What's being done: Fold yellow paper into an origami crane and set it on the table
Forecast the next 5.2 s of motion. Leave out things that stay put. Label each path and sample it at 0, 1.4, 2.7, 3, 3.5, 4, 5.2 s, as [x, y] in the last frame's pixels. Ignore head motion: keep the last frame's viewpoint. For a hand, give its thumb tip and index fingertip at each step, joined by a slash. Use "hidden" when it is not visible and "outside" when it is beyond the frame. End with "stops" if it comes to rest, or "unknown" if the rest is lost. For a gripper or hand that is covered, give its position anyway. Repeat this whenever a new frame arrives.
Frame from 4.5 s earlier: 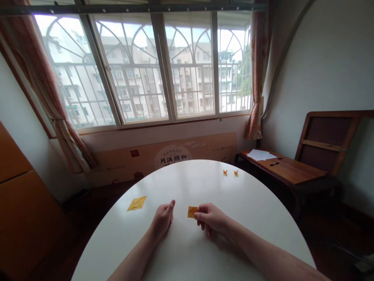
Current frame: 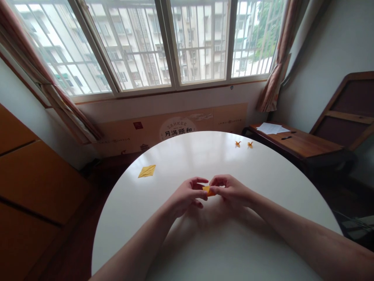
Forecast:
small folded yellow paper square: [209, 191] [213, 200] [211, 197] stops
left hand: [211, 194]/[208, 182] [206, 209]/[216, 213] [207, 209]/[213, 212] [207, 208]/[214, 211] [208, 208]/[215, 208] stops
right hand: [209, 190]/[209, 192] [215, 203]/[214, 201] [212, 198]/[214, 200] [212, 197]/[214, 199] [212, 197]/[216, 199] [213, 196]/[215, 199] [213, 200]/[213, 201]

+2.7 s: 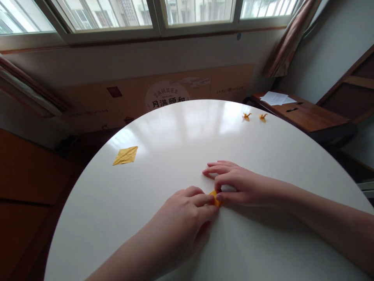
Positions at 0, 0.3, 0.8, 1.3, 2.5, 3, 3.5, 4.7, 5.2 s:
left hand: [212, 222]/[221, 225] [212, 220]/[222, 223] [212, 218]/[223, 217] [213, 216]/[224, 218] [214, 217]/[225, 215] [215, 215]/[222, 217] [214, 217]/[225, 214] stops

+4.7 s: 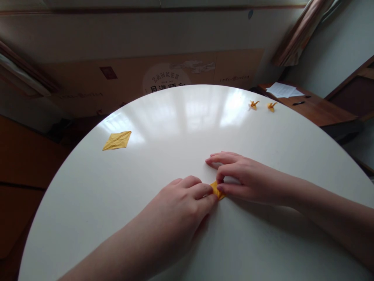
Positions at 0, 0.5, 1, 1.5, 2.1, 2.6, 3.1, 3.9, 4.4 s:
left hand: [212, 212]/[224, 207] [213, 210]/[221, 208] [208, 210]/[222, 203] [211, 210]/[218, 214] [210, 221]/[224, 204] [212, 218]/[224, 200] [209, 216]/[219, 196] [210, 219]/[220, 199] [212, 219]/[219, 199]
right hand: [218, 190]/[221, 191] [219, 188]/[221, 191] [218, 187]/[219, 191] [218, 188]/[220, 191] [215, 179]/[219, 177] [226, 186]/[221, 192] [223, 187]/[224, 195] [236, 195]/[246, 208] [228, 190]/[224, 199]

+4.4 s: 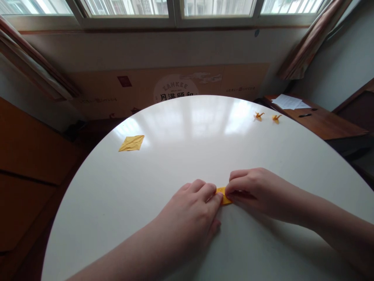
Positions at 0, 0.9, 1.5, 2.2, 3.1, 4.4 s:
left hand: [218, 220]/[225, 203] [222, 221]/[228, 214] [225, 221]/[234, 225] [226, 218]/[235, 218] [220, 218]/[230, 213] [228, 233]/[235, 204]
right hand: [234, 194]/[230, 202] [235, 207]/[229, 203] [234, 204]/[227, 205] [231, 197]/[229, 200] [232, 199]/[226, 202] [229, 186]/[231, 190]

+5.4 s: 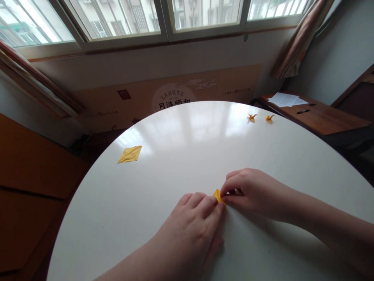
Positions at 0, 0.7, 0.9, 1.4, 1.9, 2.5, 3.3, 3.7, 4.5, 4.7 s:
small folded yellow paper square: [219, 197] [224, 203] [224, 202] [224, 204] [225, 204] [224, 206] [224, 206] [229, 205] [230, 208] [230, 208]
left hand: [221, 239]/[229, 209] [217, 230]/[225, 205] [217, 227]/[224, 203] [217, 199]/[222, 203] [218, 201]/[223, 206] [213, 200]/[219, 203] [210, 207]/[215, 211] [219, 226]/[240, 217] [221, 229]/[239, 220] [221, 230]/[238, 222]
right hand: [228, 196]/[223, 204] [230, 203]/[234, 210] [230, 202]/[234, 211] [232, 204]/[234, 212] [233, 204]/[234, 213] [232, 204]/[232, 212] [233, 205]/[233, 213] [239, 208]/[233, 216] [246, 215]/[241, 223] [245, 212]/[245, 220]

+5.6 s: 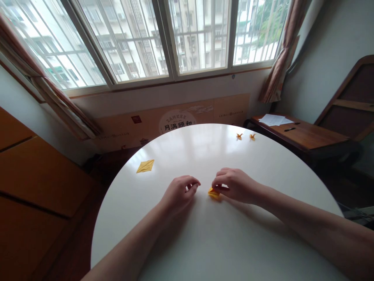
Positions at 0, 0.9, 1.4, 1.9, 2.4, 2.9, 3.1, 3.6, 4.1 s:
small folded yellow paper square: [214, 194] [208, 175] [200, 175] [201, 175] [204, 178] [209, 180] stops
left hand: [197, 186]/[201, 188] [208, 183]/[207, 185] [198, 181]/[198, 183] [199, 178]/[201, 183] [202, 176]/[203, 183] [207, 176]/[208, 182] [208, 179]/[207, 182] [204, 179]/[207, 173] [204, 179]/[209, 179]
right hand: [218, 188]/[216, 192] [217, 173]/[211, 170] [205, 179]/[203, 178] [199, 180]/[201, 182] [201, 184]/[202, 190] [209, 183]/[208, 188] stops

